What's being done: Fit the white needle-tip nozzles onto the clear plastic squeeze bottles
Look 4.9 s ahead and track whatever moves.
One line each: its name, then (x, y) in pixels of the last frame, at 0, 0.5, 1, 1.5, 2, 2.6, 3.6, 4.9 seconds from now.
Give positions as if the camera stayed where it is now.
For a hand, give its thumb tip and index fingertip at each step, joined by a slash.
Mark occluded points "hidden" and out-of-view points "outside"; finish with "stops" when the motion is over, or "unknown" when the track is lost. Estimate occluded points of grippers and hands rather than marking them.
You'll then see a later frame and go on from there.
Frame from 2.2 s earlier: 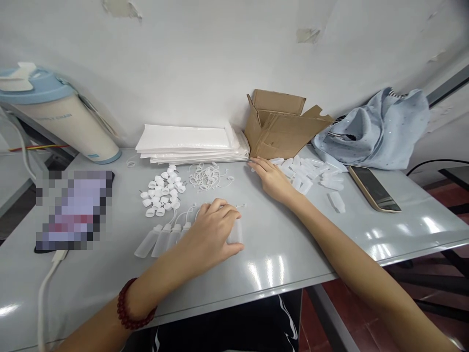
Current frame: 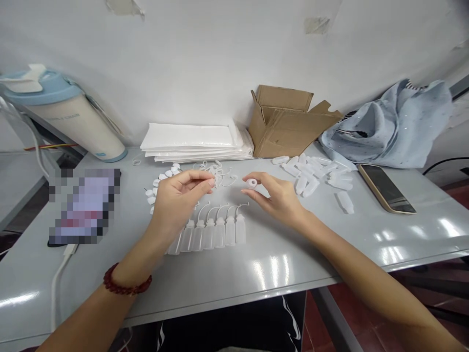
clear plastic squeeze bottle: (253, 184) (238, 202) (238, 194) (240, 189) (240, 202) (251, 220) (248, 229) (247, 227)
white needle-tip nozzle: (215, 183) (228, 194) (234, 186) (237, 181) (240, 187) (251, 190) (248, 203) (243, 207)
left hand: (214, 180)/(213, 178) (225, 192)/(228, 193) (231, 202)/(242, 193) (227, 203)/(243, 198) (242, 210)/(246, 188) (250, 229)/(257, 206) (254, 241)/(254, 217) (225, 196)/(230, 185)
right hand: (245, 191)/(245, 181) (234, 216)/(230, 198) (239, 203)/(233, 185) (242, 197)/(237, 181) (243, 192)/(229, 193) (273, 165)/(263, 169) (273, 162)/(269, 167) (241, 189)/(227, 178)

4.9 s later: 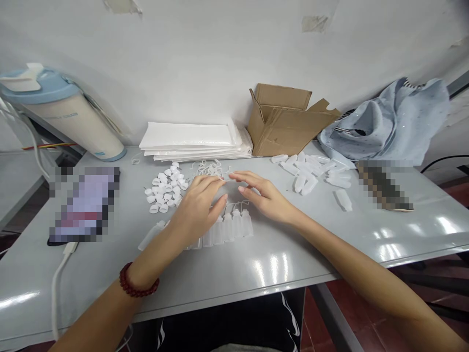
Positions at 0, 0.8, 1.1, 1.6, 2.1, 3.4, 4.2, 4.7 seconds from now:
clear plastic squeeze bottle: (279, 158) (279, 158) (275, 160) (269, 164) (262, 167) (242, 199) (246, 192) (254, 216)
white needle-tip nozzle: (226, 181) (225, 182) (222, 187) (221, 189) (214, 189) (216, 193) (248, 182) hidden
left hand: (224, 194)/(229, 184) (220, 192)/(223, 193) (219, 192)/(221, 194) (221, 193)/(224, 196) (225, 198)/(228, 199) (236, 200)/(234, 199) (245, 215)/(250, 192) (253, 223)/(258, 201)
right hand: (240, 188)/(226, 176) (252, 175)/(247, 169) (274, 167)/(271, 155) (277, 171)/(265, 165) (264, 171)/(259, 172) (237, 208)/(226, 201) (237, 201)/(244, 181) (250, 208)/(247, 178)

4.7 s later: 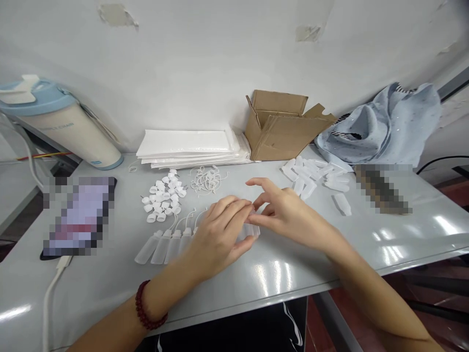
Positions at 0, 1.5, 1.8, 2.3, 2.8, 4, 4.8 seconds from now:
clear plastic squeeze bottle: (288, 172) (288, 172) (288, 172) (287, 172) (252, 187) (243, 204) (244, 206)
white needle-tip nozzle: hidden hidden hidden (222, 192) (215, 188) (226, 205) (231, 205)
left hand: (253, 231)/(257, 209) (218, 201)/(219, 205) (223, 201)/(216, 204) (223, 194)/(225, 199) (215, 191)/(211, 188) (223, 205)/(230, 205) (240, 208)/(236, 207)
right hand: (249, 216)/(245, 186) (294, 170)/(287, 168) (302, 167)/(296, 166) (288, 177)/(284, 170) (254, 191)/(250, 178) (247, 209)/(233, 198) (245, 211)/(232, 203)

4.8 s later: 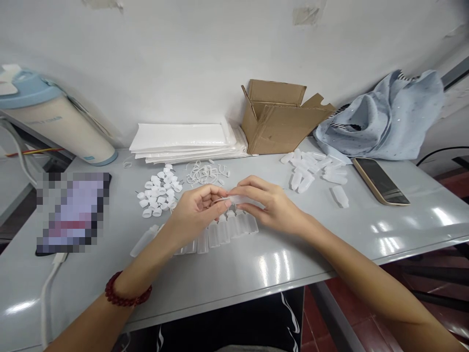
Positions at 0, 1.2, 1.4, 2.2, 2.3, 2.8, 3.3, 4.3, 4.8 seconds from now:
clear plastic squeeze bottle: (239, 199) (234, 200) (231, 187) (238, 198) (239, 206) (243, 210) (260, 221) stops
clear plastic squeeze bottle: hidden hidden hidden hidden hidden hidden hidden (292, 175) (263, 174)
white needle-tip nozzle: (226, 198) (237, 200) (237, 197) (243, 191) (244, 190) (247, 187) (260, 195) (254, 198) (254, 198)
left hand: (235, 201)/(231, 201) (234, 204)/(231, 202) (232, 200)/(223, 182) (238, 214)/(243, 194) (239, 215)/(242, 191) (245, 218)/(248, 195) (265, 232)/(267, 209) (210, 188)/(221, 185) (215, 189)/(227, 187)
right hand: (240, 205)/(227, 197) (235, 212)/(226, 202) (235, 204)/(234, 195) (231, 209)/(239, 195) (236, 202)/(232, 194) (239, 204)/(249, 185) (285, 158)/(290, 161) (306, 178)/(287, 180) (267, 178)/(259, 173)

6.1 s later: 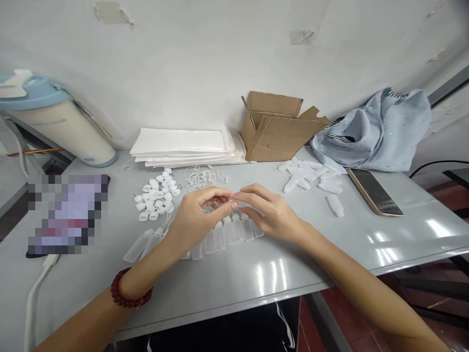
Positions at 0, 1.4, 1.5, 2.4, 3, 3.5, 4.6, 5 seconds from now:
clear plastic squeeze bottle: (243, 204) (242, 198) (244, 199) (258, 217) (272, 223) (272, 227) (267, 227) (267, 227)
white needle-tip nozzle: (231, 199) (239, 183) (242, 180) (247, 187) (262, 197) hidden (259, 204) (259, 204)
left hand: (236, 202)/(236, 201) (238, 203)/(234, 201) (237, 203)/(234, 199) (258, 226)/(255, 202) (272, 232)/(269, 212) (269, 237)/(269, 213) (208, 203)/(214, 193) (213, 206)/(206, 195)
right hand: (246, 207)/(228, 199) (243, 207)/(233, 192) (244, 204)/(234, 191) (259, 209)/(246, 210) (283, 180)/(274, 180) (285, 179)/(275, 178) (298, 188)/(283, 183) (290, 185)/(281, 182)

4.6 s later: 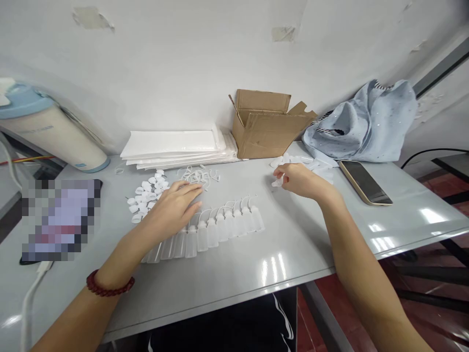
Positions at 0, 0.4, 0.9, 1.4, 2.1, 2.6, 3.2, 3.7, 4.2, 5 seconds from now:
clear plastic squeeze bottle: (278, 181) (275, 176) (249, 183) (245, 187) (235, 191) (230, 194) (231, 210) (238, 214) (271, 216) (266, 217)
white needle-tip nozzle: hidden hidden (216, 188) (224, 191) (221, 194) (224, 185) (229, 181) (238, 189) (252, 194) (266, 199)
left hand: (201, 202)/(207, 192) (205, 205)/(198, 195) (211, 203)/(213, 193) (214, 209)/(221, 197) (218, 209)/(223, 196) (218, 211)/(229, 193) (232, 220)/(235, 196) (239, 222)/(243, 198) (275, 228)/(275, 209) (263, 226)/(265, 212)
right hand: (289, 183)/(275, 179) (282, 180)/(273, 178) (250, 186)/(243, 181) (245, 189)/(237, 184) (238, 197)/(226, 185) (232, 204)/(222, 191) (235, 209)/(218, 202) (235, 210)/(223, 213) (284, 152)/(283, 156) (279, 156)/(277, 161)

